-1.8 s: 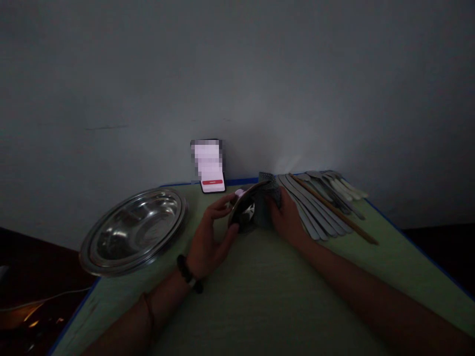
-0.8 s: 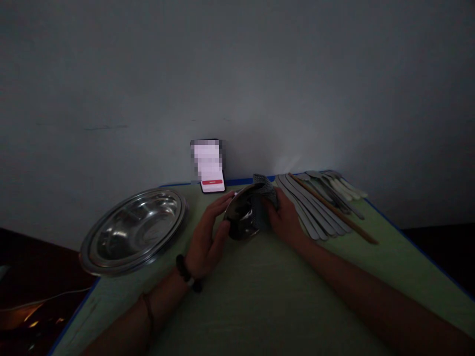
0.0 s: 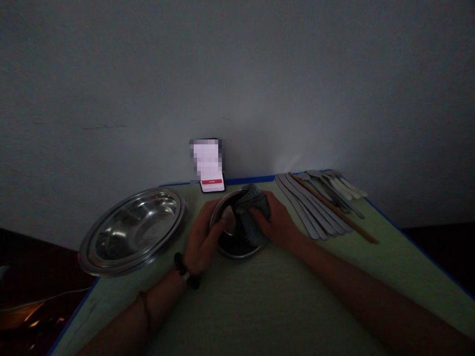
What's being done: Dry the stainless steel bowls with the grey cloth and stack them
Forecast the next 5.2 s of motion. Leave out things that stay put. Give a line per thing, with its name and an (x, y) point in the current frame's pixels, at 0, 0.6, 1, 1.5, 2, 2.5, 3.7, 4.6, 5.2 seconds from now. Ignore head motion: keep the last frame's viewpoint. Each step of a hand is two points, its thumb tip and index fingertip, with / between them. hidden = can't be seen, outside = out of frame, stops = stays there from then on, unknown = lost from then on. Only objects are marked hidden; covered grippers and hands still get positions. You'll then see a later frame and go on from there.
small stainless steel bowl: (238, 223) (240, 228) (239, 227) (239, 227) (234, 223) (238, 214) (238, 211) stops
grey cloth: (253, 213) (252, 215) (253, 214) (254, 213) (255, 212) (257, 206) (258, 205) (256, 206) (259, 202)
left hand: (226, 219)/(230, 199) (226, 221)/(233, 202) (226, 219)/(231, 202) (225, 218)/(230, 201) (224, 219)/(230, 200) (226, 222)/(233, 201) (221, 218)/(218, 211) (221, 216)/(217, 207) (224, 220)/(233, 200)
right hand: (252, 208)/(253, 195) (252, 204)/(256, 212) (254, 203)/(257, 213) (256, 202)/(257, 213) (253, 205)/(256, 208) (258, 201)/(257, 203) (256, 203)/(254, 197) (255, 204)/(253, 204) (263, 207)/(255, 192)

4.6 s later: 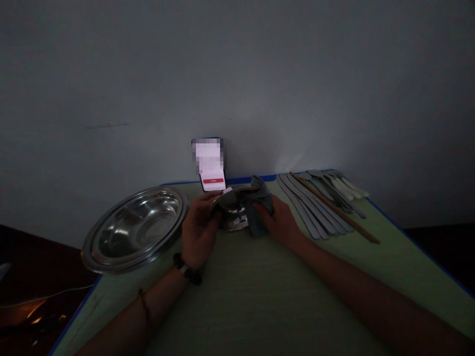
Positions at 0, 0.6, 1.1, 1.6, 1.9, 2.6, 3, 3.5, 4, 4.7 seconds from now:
small stainless steel bowl: (239, 208) (241, 207) (239, 202) (243, 198) (241, 198) (239, 203) (236, 201) (228, 191) (226, 138) (242, 191)
grey cloth: (258, 205) (261, 201) (260, 200) (267, 194) (263, 197) (257, 175) (238, 158) (243, 162) (256, 140) (252, 167)
left hand: (223, 215)/(219, 206) (226, 219)/(236, 199) (220, 209)/(223, 190) (224, 210)/(224, 196) (226, 210)/(224, 207) (224, 181)/(227, 184) (227, 162)/(234, 173) (222, 145)/(226, 160) (204, 124)/(204, 118) (229, 149)/(226, 165)
right hand: (256, 203)/(255, 203) (265, 206)/(257, 191) (259, 202)/(255, 199) (267, 199)/(264, 191) (263, 197)/(263, 199) (262, 177)/(255, 174) (236, 158)/(231, 152) (236, 146)/(239, 150) (263, 134)/(257, 131) (244, 155)/(250, 157)

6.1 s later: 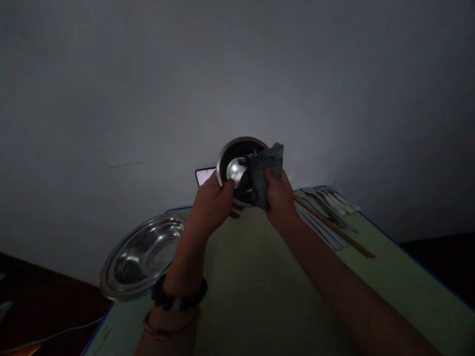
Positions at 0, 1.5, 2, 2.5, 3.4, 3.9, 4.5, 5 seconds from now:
small stainless steel bowl: (244, 171) (247, 182) (245, 184) (239, 183) (237, 207) (233, 216) (231, 215) (231, 212)
grey cloth: (263, 174) (257, 180) (246, 192) (244, 182) (258, 187) (263, 186) (257, 181) (255, 184)
left hand: (235, 178)/(237, 182) (237, 167)/(234, 155) (235, 168)/(243, 165) unknown
right hand: (267, 167)/(262, 164) (259, 175)/(265, 167) (243, 197)/(229, 191) (260, 184)/(248, 179) (257, 177)/(251, 178) (272, 179)/(259, 178) (257, 192)/(263, 166) (260, 194)/(255, 174)

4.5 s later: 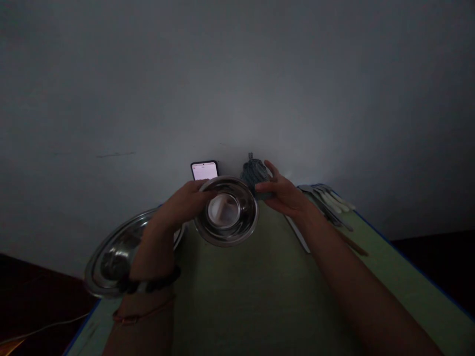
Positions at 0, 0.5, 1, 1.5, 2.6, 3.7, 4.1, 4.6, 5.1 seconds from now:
small stainless steel bowl: (226, 211) (227, 207) (226, 208) (229, 204) (225, 202) (222, 177) (232, 208) (234, 202) (228, 191)
grey cloth: (255, 176) (253, 179) (264, 189) (263, 186) (262, 179) (261, 177) (260, 192) (268, 187) (266, 187)
left hand: (220, 193)/(226, 193) (219, 190)/(224, 193) (218, 191)/(222, 195) (220, 186)/(216, 182) (227, 174)/(218, 196) (187, 153)/(192, 168) (228, 172)/(230, 187) (220, 161)/(220, 178) (212, 165)/(211, 174)
right hand: (255, 187)/(262, 161) (258, 190)/(253, 169) (263, 173)/(257, 176) (250, 184)/(246, 188) (257, 164)/(254, 170) (254, 160)/(244, 159) (243, 171)/(235, 184) (252, 161)/(238, 168) (252, 166)/(242, 172)

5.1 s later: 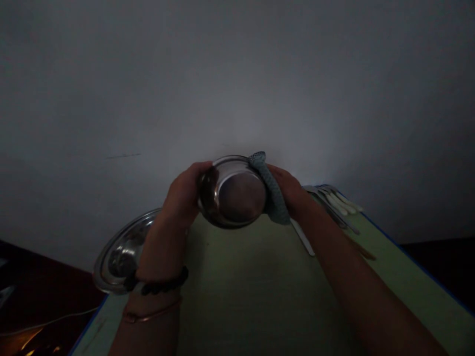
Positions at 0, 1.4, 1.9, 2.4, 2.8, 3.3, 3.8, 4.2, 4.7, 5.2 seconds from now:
small stainless steel bowl: (232, 192) (225, 179) (212, 199) (214, 214) (217, 211) (219, 209) (217, 219) (214, 213) (216, 211) (222, 212)
grey cloth: (271, 188) (256, 204) (271, 177) (251, 211) (258, 208) (259, 208) (265, 199) (251, 208) (259, 206) (261, 191)
left hand: (217, 165)/(216, 175) (194, 154)/(198, 168) (207, 170)/(207, 190) (218, 177)/(212, 198) (216, 175)/(212, 193) (215, 174)/(210, 188) (224, 181)/(220, 199) (216, 175)/(213, 192) (214, 176)/(209, 193) (224, 180)/(222, 198)
right hand: (257, 166)/(246, 173) (260, 163)/(250, 171) (289, 148)/(278, 154) (236, 175)/(225, 186) (241, 179)/(236, 185) (241, 177)/(230, 186) (264, 161)/(252, 173) (244, 171)/(229, 175) (252, 184)/(241, 183) (261, 170)/(254, 183)

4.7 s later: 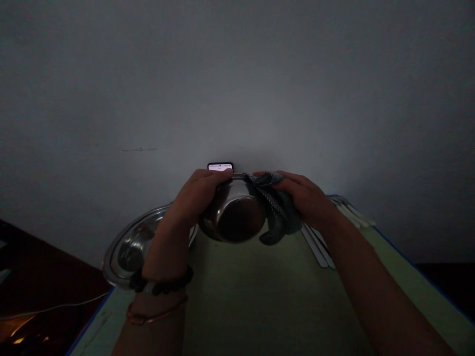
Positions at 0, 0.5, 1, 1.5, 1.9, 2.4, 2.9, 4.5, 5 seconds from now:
small stainless steel bowl: (233, 209) (238, 210) (245, 205) (245, 211) (246, 215) (244, 195) (240, 181) (249, 185) (248, 187)
grey cloth: (277, 208) (281, 192) (274, 196) (267, 192) (275, 205) (279, 196) (264, 216) hidden (281, 199)
left hand: (234, 173)/(227, 190) (242, 179)/(238, 196) (237, 167)/(234, 181) (246, 175)/(238, 195) (249, 177)/(240, 197) (227, 160)/(225, 175) (216, 160)/(221, 164) (227, 157)/(227, 170) (225, 157)/(226, 169)
right hand: (271, 185)/(259, 182) (283, 171)/(273, 184) (262, 172)/(254, 189) (259, 176)/(257, 180) (257, 179)/(254, 194) (273, 163)/(262, 175) (271, 173)/(252, 177) unknown

